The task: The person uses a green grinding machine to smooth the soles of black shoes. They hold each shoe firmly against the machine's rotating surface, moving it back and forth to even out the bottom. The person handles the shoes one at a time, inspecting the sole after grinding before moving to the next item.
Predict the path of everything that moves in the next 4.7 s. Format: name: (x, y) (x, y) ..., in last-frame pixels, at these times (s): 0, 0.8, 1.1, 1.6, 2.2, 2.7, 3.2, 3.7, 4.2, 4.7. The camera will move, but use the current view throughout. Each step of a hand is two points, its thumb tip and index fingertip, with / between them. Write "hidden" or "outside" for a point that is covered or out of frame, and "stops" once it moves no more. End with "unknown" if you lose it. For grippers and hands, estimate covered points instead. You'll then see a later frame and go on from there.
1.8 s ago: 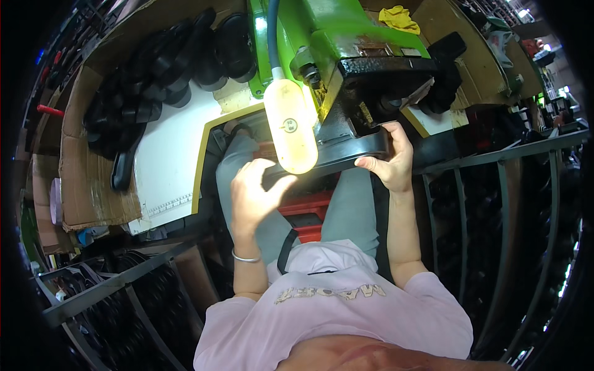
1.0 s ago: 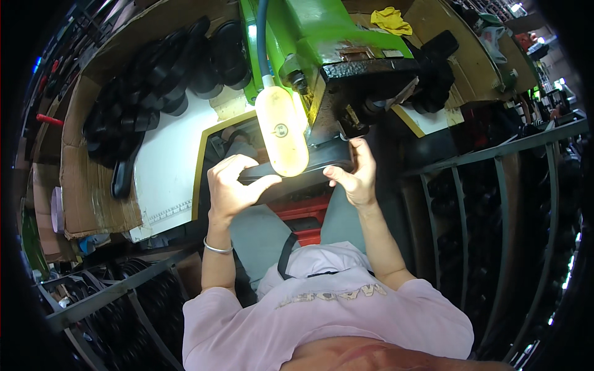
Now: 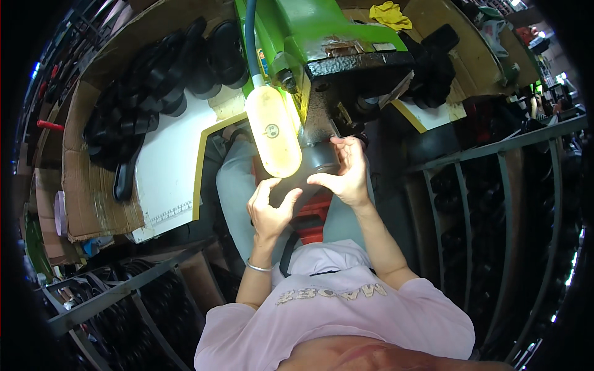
black shoe sole: (306, 169) (402, 142) (392, 43) (371, 41) hidden hidden hidden hidden hidden hidden
black shoe sole: (227, 54) (227, 54) (227, 54) (227, 54) (192, 182) (335, 182) (353, 173) (349, 155) (353, 147) (324, 158)
left hand: (296, 189)/(281, 181) (292, 181)/(282, 164) (255, 170)/(256, 168) (237, 78)/(233, 61) (182, 203)/(180, 197) (341, 190)/(333, 169) (336, 181)/(322, 160) (320, 183)/(301, 160) (332, 178)/(320, 157) (295, 185)/(279, 165)
right hand: (307, 180)/(334, 141) (389, 165)/(410, 134) (411, 73)/(408, 61) (390, 76)/(385, 64) (327, 186)/(332, 158) (338, 221)/(334, 208) (392, 181)/(394, 168) (394, 110)/(394, 95) (409, 105)/(412, 87) (380, 119)/(385, 99)

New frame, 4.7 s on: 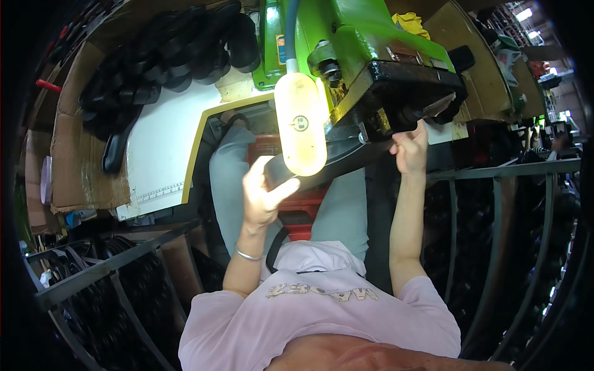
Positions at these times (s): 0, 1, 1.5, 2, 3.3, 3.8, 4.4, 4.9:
black shoe sole: (334, 158) (291, 179) (316, 170) (324, 164) (304, 166) (328, 176) (355, 156) (319, 164)
left hand: (298, 180)/(284, 157) (244, 188)/(236, 169) (271, 174)/(258, 160) (278, 168)/(264, 152) (299, 174)/(290, 158) (326, 168)/(321, 156) (309, 170)/(300, 156) (258, 180)/(249, 170)
right hand: (392, 127)/(399, 108) (345, 152)/(353, 131) (372, 142)/(376, 126) (380, 141)/(382, 126) (326, 162)/(332, 149) (317, 195)/(319, 173) (392, 156)/(400, 138) (350, 160)/(364, 131)

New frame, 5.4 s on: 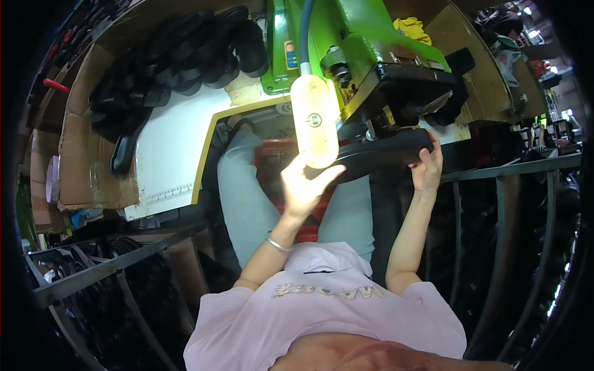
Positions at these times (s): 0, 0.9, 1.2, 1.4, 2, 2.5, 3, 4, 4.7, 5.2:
black shoe sole: (371, 155) (336, 166) (311, 177) (314, 174) (322, 170) (324, 174) (319, 171) (327, 168) (382, 176) (382, 49)
black shoe sole: (251, 48) (251, 48) (251, 48) (251, 48) (251, 48) (251, 48) (251, 48) (251, 48) (251, 48) (271, 94)
left hand: (341, 169)/(328, 158) (281, 181)/(275, 171) (265, 198)/(258, 193) (273, 198)/(266, 194) (307, 184)/(293, 175) (316, 195)/(302, 180) (303, 181)/(291, 163) (316, 173)/(304, 158) (265, 149)/(262, 141) (254, 92)/(247, 80)
right hand: (422, 148)/(425, 130) (376, 151)/(385, 124) (344, 167)/(369, 140) (343, 168)/(370, 143) (332, 174)/(359, 147) (334, 185)/(357, 148) (334, 176)/(352, 146) (347, 174)/(362, 151) (397, 197)/(417, 169) (382, 82)/(387, 70)

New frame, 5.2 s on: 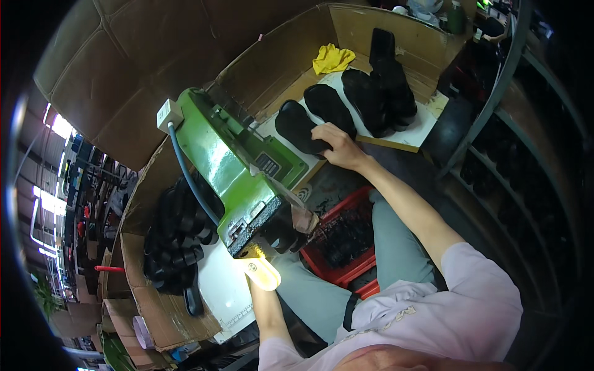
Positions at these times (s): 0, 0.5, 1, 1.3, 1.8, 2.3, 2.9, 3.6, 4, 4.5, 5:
black shoe sole: (251, 230) (301, 281) (348, 246) (351, 237) (318, 253) (304, 277) (335, 233) (298, 282) (314, 266) (313, 264) (307, 275)
left hand: (252, 223)/(241, 218) (326, 291)/(301, 281) (341, 250)/(328, 244) (339, 261)/(326, 264) (307, 279)/(290, 269) (304, 301)/(290, 291) (330, 256)/(316, 250) (300, 304)/(295, 296) (323, 267)/(312, 265) (312, 262)/(305, 264) (323, 270)/(316, 264)
right hand: (322, 149)/(315, 140) (353, 271)/(341, 231) (378, 258)/(371, 245) (398, 217)/(396, 201) (365, 208)/(366, 183) (343, 235)/(340, 208) (372, 178)/(368, 159) (329, 245)/(329, 217) (342, 237)/(342, 217) (339, 234)/(341, 218) (317, 257)/(320, 238)

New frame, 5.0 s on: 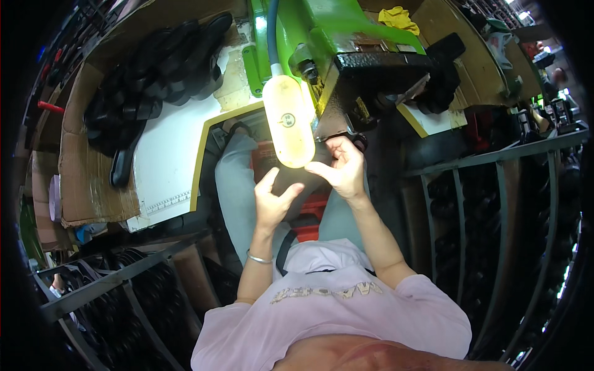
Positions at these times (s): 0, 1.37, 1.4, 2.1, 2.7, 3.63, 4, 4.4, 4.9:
black shoe sole: (204, 51) (204, 51) (204, 51) (289, 197) (347, 175) (329, 161) (378, 140) (342, 154) (310, 170)
left hand: (300, 183)/(294, 174) (224, 115)/(200, 101) (217, 103)/(194, 85) (281, 190)/(266, 181) (327, 176)/(319, 167) (287, 194)/(273, 168) (350, 167)/(339, 148) (312, 181)/(299, 155) (265, 190)/(260, 170)
right hand: (307, 165)/(322, 147) (353, 177)/(360, 165) (348, 180)/(354, 168) (331, 212)/(324, 178) (366, 203)/(366, 190) (385, 134)/(388, 121) (427, 112)/(429, 106) (395, 108)/(395, 100) (368, 135)/(372, 122)

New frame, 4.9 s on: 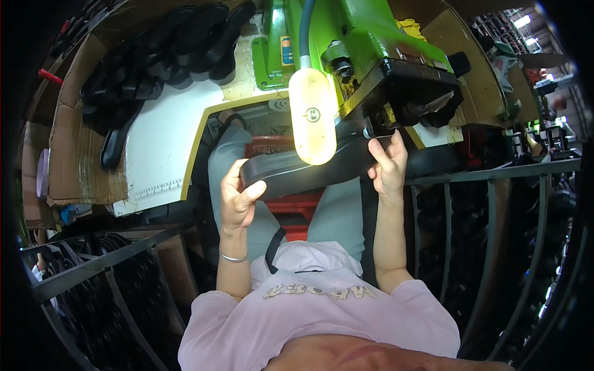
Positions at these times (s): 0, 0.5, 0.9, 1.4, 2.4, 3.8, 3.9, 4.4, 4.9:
black shoe sole: (311, 169) (288, 185) (332, 157) (299, 173) (315, 165) (368, 154) (377, 147) (354, 157) (322, 166)
left hand: (263, 185)/(259, 163) (258, 221)/(253, 204) (301, 173)/(287, 150) (255, 178)/(240, 166) (306, 183)/(302, 166) (324, 169)/(316, 158) (335, 161)/(327, 152) (305, 175)/(302, 153) (264, 192)/(262, 177)
right hand: (372, 141)/(376, 129) (317, 164)/(328, 149) (384, 137)/(382, 137) (355, 148)/(358, 143) (318, 162)/(329, 149) (407, 147)/(413, 129) (417, 142)/(423, 126) (396, 140)/(402, 122) (351, 158)/(365, 125)

